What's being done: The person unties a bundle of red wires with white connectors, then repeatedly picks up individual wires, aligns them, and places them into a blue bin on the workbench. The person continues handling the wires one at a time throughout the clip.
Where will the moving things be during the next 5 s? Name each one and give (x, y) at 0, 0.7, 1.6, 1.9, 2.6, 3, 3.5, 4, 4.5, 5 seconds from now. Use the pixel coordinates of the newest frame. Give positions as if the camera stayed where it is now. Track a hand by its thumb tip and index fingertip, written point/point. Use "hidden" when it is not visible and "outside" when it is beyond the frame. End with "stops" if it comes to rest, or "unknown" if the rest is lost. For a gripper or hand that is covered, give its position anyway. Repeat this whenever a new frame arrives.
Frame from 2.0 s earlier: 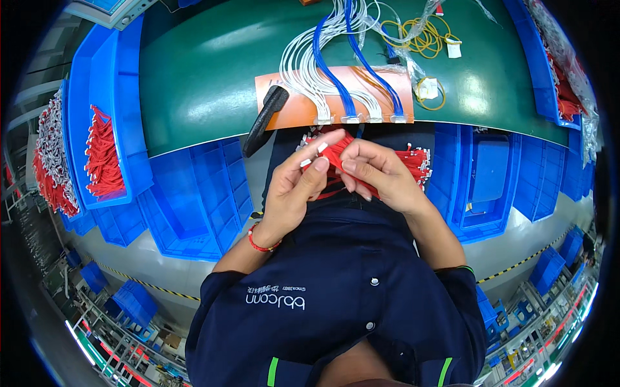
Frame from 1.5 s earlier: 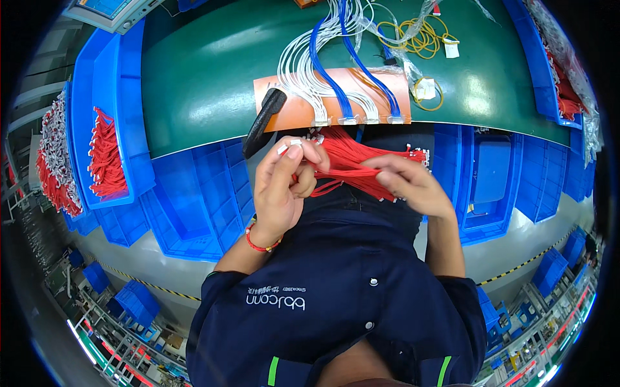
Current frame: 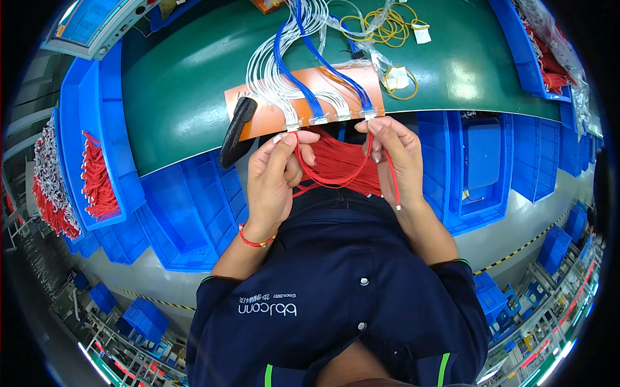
small bunch of red wires with white connectors: (279, 147) (289, 143) (311, 203) (309, 201) (281, 178) (280, 164) (271, 156) (273, 150) (272, 144) (276, 162)
red wire with white connectors: hidden hidden (344, 188) (347, 174) (329, 198) (339, 186) (335, 186) stops
left hand: (287, 135)/(313, 135) (298, 133)/(328, 138) (304, 147)/(331, 139) (296, 146)/(321, 146) (274, 143)/(312, 133) (293, 148)/(315, 144) (293, 140)/(323, 148) (293, 133)/(322, 148) (292, 132)/(316, 154) (286, 133)/(316, 139)
right hand: (374, 123)/(359, 127) (385, 129)/(361, 134) (356, 202)/(352, 223) (388, 178)/(379, 184) (356, 145)/(342, 144) (367, 134)/(358, 140) (370, 131)/(356, 141) stops

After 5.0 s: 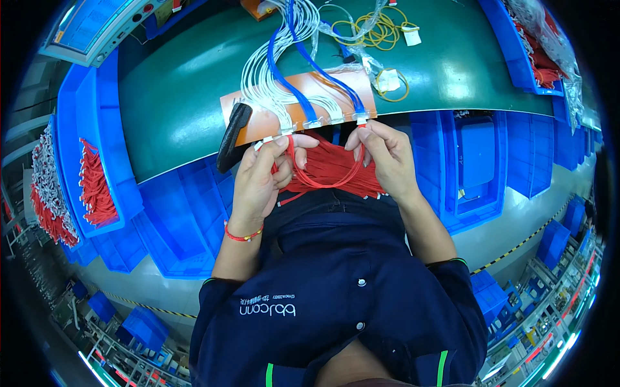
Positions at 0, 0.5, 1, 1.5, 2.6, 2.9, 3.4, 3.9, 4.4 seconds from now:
small bunch of red wires with white connectors: (271, 166) (273, 176) (274, 173) (283, 170) (288, 179) (275, 159) (268, 154) (273, 162) (271, 169)
red wire with white connectors: hidden hidden hidden hidden (321, 160) (338, 173) (332, 160) (327, 182) (336, 186)
left hand: (281, 138)/(311, 143) (274, 144)/(305, 143) (271, 138)/(303, 139) (275, 133)/(304, 145) (304, 165)/(310, 144) (289, 148)/(309, 161) (285, 138)/(307, 142) (287, 151)/(313, 147) (285, 157)/(311, 153)
right hand: (363, 130)/(349, 149) (366, 128)/(348, 148) (373, 122)/(340, 134) (315, 149)/(324, 144) (323, 168)/(331, 162) (363, 175)/(360, 166) (370, 155)/(363, 148) (366, 134)/(352, 136) (371, 125)/(351, 132)

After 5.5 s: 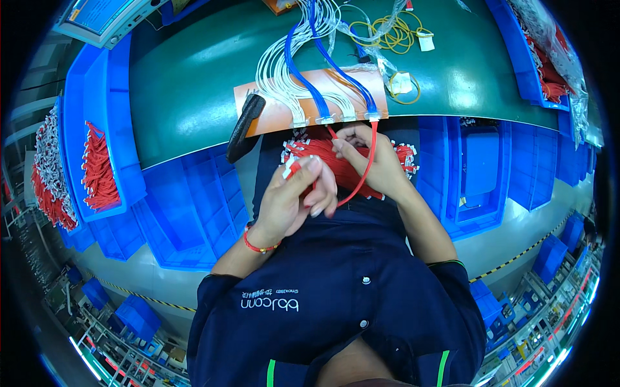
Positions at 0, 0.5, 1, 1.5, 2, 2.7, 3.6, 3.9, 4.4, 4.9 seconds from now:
small bunch of red wires with white connectors: (293, 171) (297, 170) (281, 146) (280, 144) (277, 141) (276, 141) (280, 139) (288, 145) (286, 163) (283, 155)
red wire with white connectors: (332, 134) (332, 164) (360, 172) (340, 184) (343, 185) (342, 186) (344, 183) (346, 184) hidden hidden
red wire with white connectors: hidden hidden hidden hidden hidden hidden hidden hidden (332, 163) (336, 181)
left hand: (311, 154)/(325, 190) (317, 158)/(336, 152) (297, 135)/(320, 143) (297, 132)/(317, 131) (294, 132)/(320, 129) (293, 131)/(320, 128) (294, 126)/(327, 131) (305, 132)/(334, 148) (304, 159)/(321, 163) (298, 147)/(322, 147)
right hand: (338, 145)/(337, 139) (336, 174)/(336, 171) (417, 163)/(407, 158) (376, 134)/(361, 138) (375, 131)/(367, 139) (378, 126)/(364, 132) (337, 144)/(338, 131) (334, 141)/(339, 138) (344, 165)/(345, 166) (347, 187)/(347, 175)

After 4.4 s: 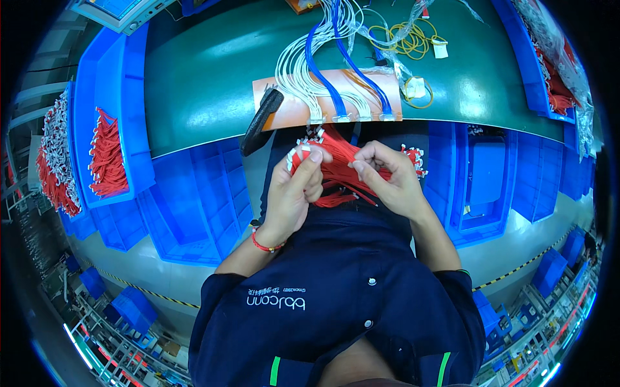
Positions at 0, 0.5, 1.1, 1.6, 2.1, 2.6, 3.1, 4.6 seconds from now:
small bunch of red wires with white connectors: (299, 160) (296, 152) (295, 141) (291, 144) (293, 140) (298, 137) (312, 168) (292, 144)
red wire with white connectors: (344, 163) (347, 180) (354, 180) (352, 186) (354, 187) (359, 183) hidden hidden
red wire with white connectors: hidden hidden hidden hidden hidden hidden (353, 154) (359, 187)
left hand: (317, 156)/(333, 162) (312, 144)/(335, 146) (311, 130)/(332, 133) (305, 135)/(330, 132) (309, 130)/(335, 132) (313, 126)/(338, 136) (329, 160)/(339, 167) (311, 130)/(329, 140)
right hand: (355, 165)/(356, 166) (358, 187)/(358, 175) (404, 145)/(388, 142) (387, 132)/(374, 138) (396, 126)/(376, 128) (344, 146)/(347, 142) (356, 157)/(357, 153) (420, 171)/(413, 166)

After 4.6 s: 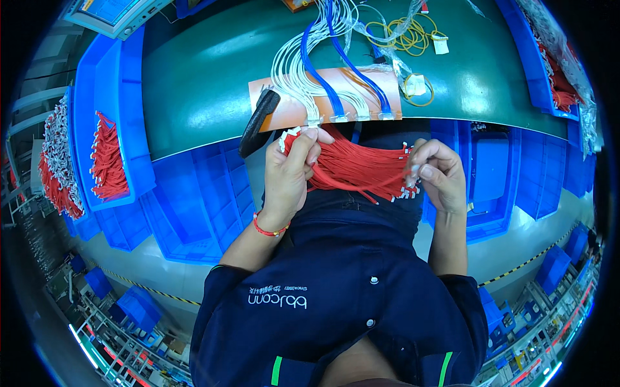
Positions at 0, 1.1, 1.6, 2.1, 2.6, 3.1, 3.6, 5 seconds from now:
small bunch of red wires with white connectors: (290, 144) (289, 144) (283, 150) (285, 153) (291, 141) (293, 141) (293, 145) (287, 175)
red wire with white connectors: (358, 188) (366, 174) (348, 185) (349, 188) (351, 187) (354, 187) (347, 188) hidden
left hand: (308, 130)/(328, 140) (303, 131)/(329, 132) (299, 137)/(323, 136) (300, 142)/(324, 140) (308, 127)/(336, 132) (309, 126)/(338, 131) (308, 130)/(335, 136) (308, 166)/(321, 177)
right hand: (420, 171)/(414, 165) (424, 164)/(419, 165) (385, 129)/(373, 129) (390, 125)/(377, 128) (391, 127)/(373, 128) (350, 153)/(348, 145) (393, 126)/(374, 128) (364, 159)/(357, 163)

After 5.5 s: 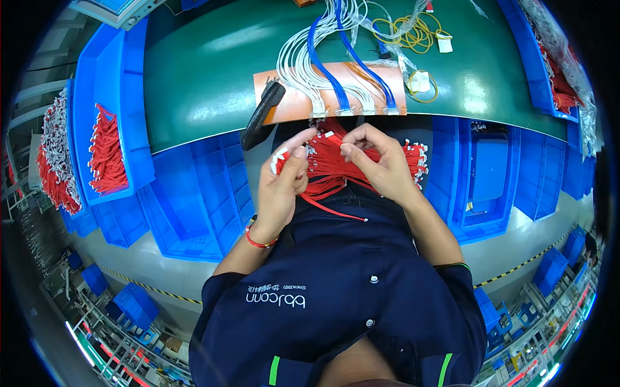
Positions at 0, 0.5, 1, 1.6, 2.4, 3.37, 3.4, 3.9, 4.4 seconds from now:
small bunch of red wires with white connectors: (283, 166) (295, 146) (298, 145) (286, 151) (293, 138) (317, 175) (310, 170) (297, 142) (299, 143)
red wire with white connectors: (341, 145) (365, 163) (355, 177) (357, 174) (359, 176) hidden hidden hidden hidden
red wire with white connectors: hidden hidden hidden hidden hidden (352, 149) (351, 150) (367, 168) (353, 176)
left hand: (303, 149)/(315, 134) (316, 128)/(337, 138) (317, 123)/(339, 125) (301, 130)/(328, 127) (311, 115)/(338, 119) (334, 159)/(347, 174) (330, 156)/(344, 166) (317, 127)/(342, 134) (316, 123)/(338, 126)
right hand: (343, 150)/(345, 147) (394, 166)/(392, 160) (392, 142)/(377, 138) (393, 124)/(380, 129) (399, 120)/(380, 121) (353, 154)/(353, 155) (354, 156)/(353, 156) (403, 168)/(401, 164) (390, 132)/(379, 129)

